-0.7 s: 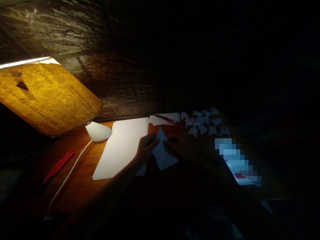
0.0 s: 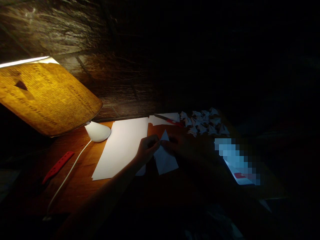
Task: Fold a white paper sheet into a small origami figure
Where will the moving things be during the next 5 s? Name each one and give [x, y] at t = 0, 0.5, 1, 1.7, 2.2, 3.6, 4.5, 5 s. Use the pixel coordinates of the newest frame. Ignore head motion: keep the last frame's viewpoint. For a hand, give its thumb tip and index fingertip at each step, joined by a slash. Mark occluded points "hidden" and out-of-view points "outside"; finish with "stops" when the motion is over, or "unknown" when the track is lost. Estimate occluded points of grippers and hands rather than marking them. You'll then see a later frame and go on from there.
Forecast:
folded white paper: [166, 157] [168, 161] [167, 162] [167, 160] [167, 149] [160, 144] [165, 151] [163, 153]
left hand: [163, 142]/[155, 148] [165, 147]/[158, 150] [165, 146]/[158, 151] [165, 144]/[156, 149] [162, 139]/[154, 147] [158, 135]/[156, 137] [162, 139]/[158, 142] [154, 134]/[152, 141]
right hand: [161, 143]/[163, 144] [162, 141]/[169, 144] [165, 138]/[171, 142] [161, 141]/[168, 144] [163, 138]/[166, 141] [165, 145]/[163, 144] [166, 140]/[165, 134] [162, 144]/[159, 141]

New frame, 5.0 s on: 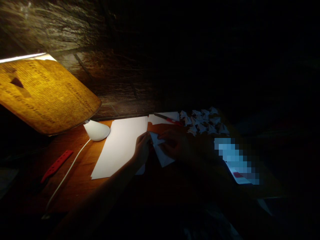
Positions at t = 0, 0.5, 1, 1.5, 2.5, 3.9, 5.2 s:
folded white paper: [162, 152] [163, 150] [163, 153] [161, 151] [162, 145] [163, 148] [158, 131]
left hand: [153, 133]/[152, 140] [160, 137]/[156, 135] [160, 137]/[156, 142] [152, 131]/[147, 140] [156, 135]/[156, 132] [161, 143]/[161, 126] [152, 132]/[148, 129]
right hand: [162, 143]/[159, 140] [164, 138]/[163, 137] [162, 140]/[163, 142] [163, 138]/[164, 142] [166, 133]/[168, 139] [163, 139]/[166, 144] [166, 134]/[169, 130]

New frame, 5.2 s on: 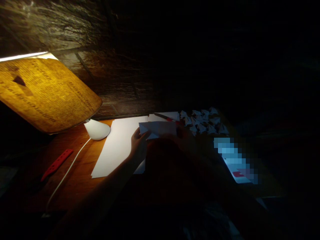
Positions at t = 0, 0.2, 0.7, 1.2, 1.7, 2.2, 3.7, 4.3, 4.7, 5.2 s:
folded white paper: [158, 130] [159, 131] [167, 131] [164, 145] [164, 149] [162, 148] [167, 153] [168, 154] [168, 154] [167, 157]
left hand: [153, 132]/[148, 128] [153, 132]/[149, 130] [158, 135]/[154, 137] [164, 141]/[160, 139] [160, 135]/[157, 143] [160, 135]/[156, 142] [167, 143]/[162, 150] [167, 144]/[163, 150] [167, 143]/[162, 150] [167, 146]/[161, 152]
right hand: [167, 133]/[169, 130] [169, 133]/[169, 131] [173, 129]/[174, 127] [166, 136]/[169, 129] [168, 134]/[169, 134] [161, 142]/[161, 139] [167, 134]/[170, 138] stops

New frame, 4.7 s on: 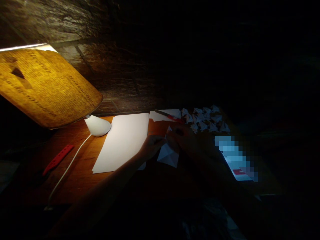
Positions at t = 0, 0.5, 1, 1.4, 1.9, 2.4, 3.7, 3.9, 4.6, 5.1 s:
folded white paper: [169, 151] [168, 154] [168, 155] [168, 155] [168, 152] [167, 147] [163, 140] [162, 139] [169, 153] [166, 156]
left hand: [168, 140]/[162, 147] [168, 143]/[161, 149] [169, 143]/[162, 150] [168, 143]/[160, 150] [168, 142]/[161, 149] [165, 137]/[161, 145] [159, 132]/[156, 139] [159, 131]/[154, 140] [168, 142]/[163, 148] [168, 143]/[160, 148]

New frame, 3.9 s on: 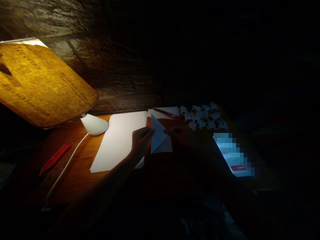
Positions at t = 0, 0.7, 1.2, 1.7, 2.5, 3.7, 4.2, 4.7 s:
folded white paper: [160, 137] [167, 151] [165, 154] [163, 157] [162, 149] [158, 141] [158, 139] [164, 145]
left hand: [157, 129]/[152, 138] [166, 140]/[161, 147] [167, 141]/[159, 146] [167, 143]/[158, 148] [162, 137]/[155, 144] [155, 132]/[149, 139] [155, 130]/[149, 138] [162, 135]/[155, 139]
right hand: [163, 129]/[171, 138] [164, 131]/[170, 136] [165, 128]/[171, 135] [168, 128]/[173, 134] [161, 132]/[168, 138] [159, 133]/[170, 140] [161, 132]/[168, 138] [160, 136]/[168, 140]

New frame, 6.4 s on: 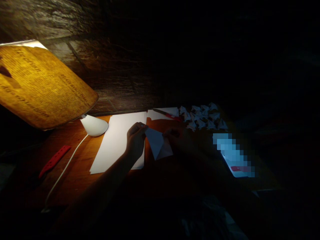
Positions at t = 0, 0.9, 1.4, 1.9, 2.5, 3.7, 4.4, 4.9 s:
left hand: [150, 128]/[143, 133] [145, 124]/[141, 130] [143, 125]/[141, 128] [149, 125]/[150, 128] [161, 136]/[156, 138] [154, 131]/[152, 133] [153, 128]/[156, 128] [158, 130]/[159, 131]

